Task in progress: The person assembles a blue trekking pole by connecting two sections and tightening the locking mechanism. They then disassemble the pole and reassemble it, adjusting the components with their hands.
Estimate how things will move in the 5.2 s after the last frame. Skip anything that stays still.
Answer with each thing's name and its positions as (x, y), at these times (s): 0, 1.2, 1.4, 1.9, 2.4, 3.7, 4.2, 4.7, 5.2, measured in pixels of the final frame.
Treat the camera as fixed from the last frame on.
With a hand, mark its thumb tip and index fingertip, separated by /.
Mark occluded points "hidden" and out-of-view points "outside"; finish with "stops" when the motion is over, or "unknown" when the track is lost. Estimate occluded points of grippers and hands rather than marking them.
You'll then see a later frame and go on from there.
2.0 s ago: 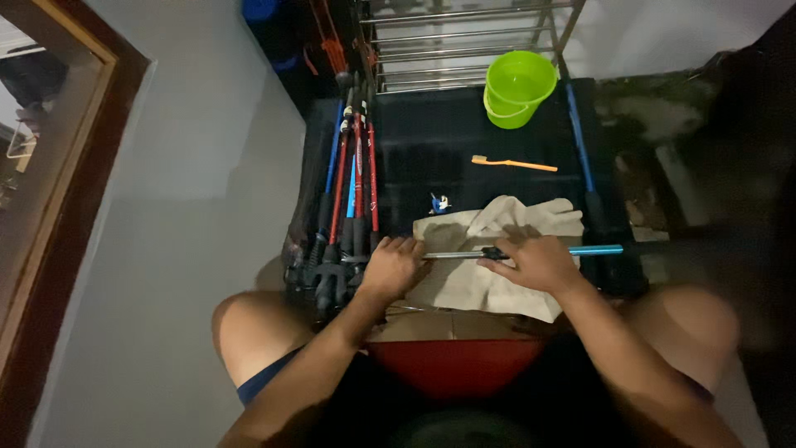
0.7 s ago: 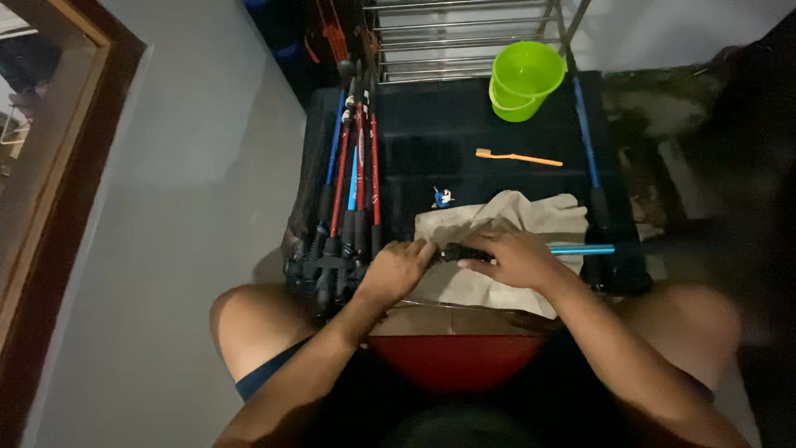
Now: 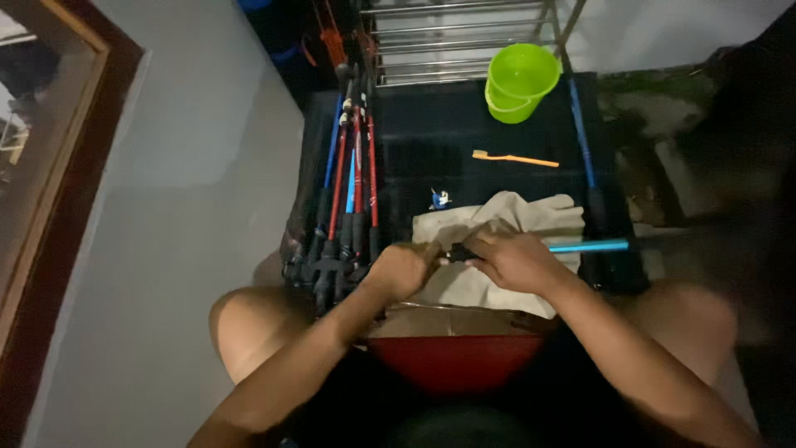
light blue telescopic trekking pole: (529, 250) (519, 259) (518, 257) (526, 255) (523, 258) (526, 266) (521, 258) (532, 256) (533, 266)
left hand: (437, 264)/(436, 250) (441, 261)/(441, 251) (428, 256)/(428, 262) (443, 287)/(431, 292) (426, 266)/(426, 266) (435, 320)/(409, 301) (431, 260)/(425, 265) (447, 297)/(435, 295) (423, 284)/(415, 293)
right hand: (465, 260)/(472, 253) (442, 261)/(451, 255) (445, 264)/(444, 246) (444, 285)/(458, 270) (444, 265)/(435, 243) (439, 292)/(450, 275) (446, 269)/(435, 248) (458, 286)/(452, 270) (452, 284)/(440, 266)

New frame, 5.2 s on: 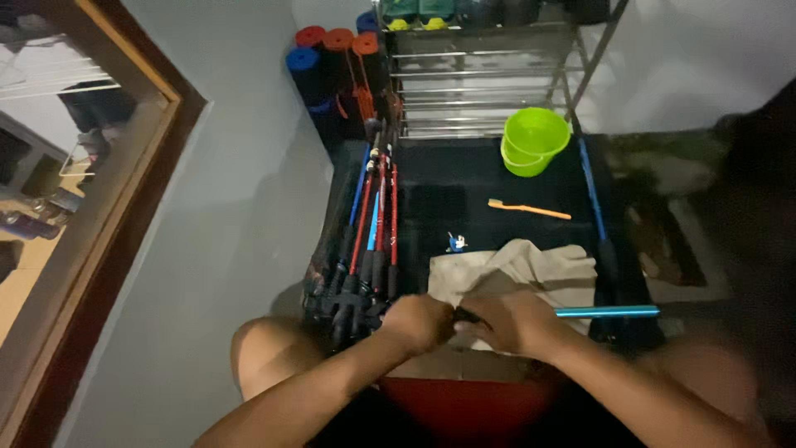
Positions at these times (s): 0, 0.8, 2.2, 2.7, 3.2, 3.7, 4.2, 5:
light blue telescopic trekking pole: (547, 312) (541, 317) (547, 318) (559, 313) (563, 315) (561, 339) (571, 321) (576, 306)
left hand: (439, 324)/(431, 332) (441, 313)/(433, 321) (450, 324)/(439, 321) (456, 357)/(445, 367) (451, 324)/(433, 324) (452, 323)/(438, 329) (430, 374)/(423, 369) (357, 314)/(355, 320)
right hand: (469, 324)/(457, 307) (454, 315)/(457, 295) (454, 324)/(454, 305) (470, 347)/(468, 331) (468, 321)/(474, 316) (455, 320)/(444, 323) (483, 358)/(475, 329) (545, 316)/(529, 297)

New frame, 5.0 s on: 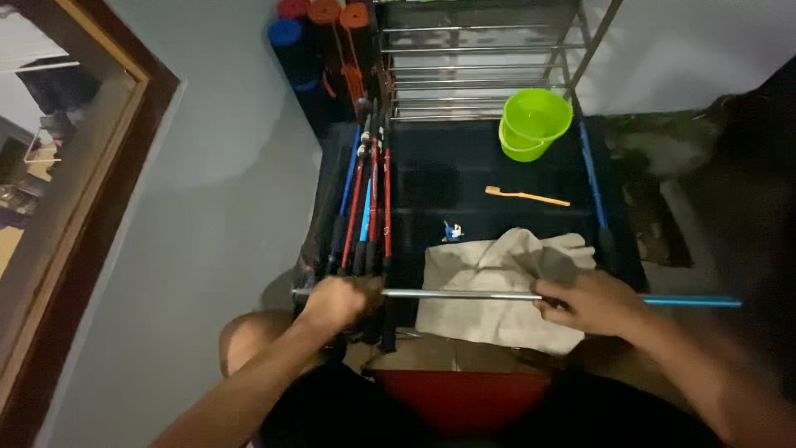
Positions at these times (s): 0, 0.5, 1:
light blue telescopic trekking pole: (575, 297) (534, 289) (551, 288)
left hand: (349, 306)/(346, 313) (364, 279)/(360, 273) (370, 288)/(360, 285)
right hand: (544, 308)/(527, 288) (507, 297)/(502, 280) (520, 297)/(523, 284)

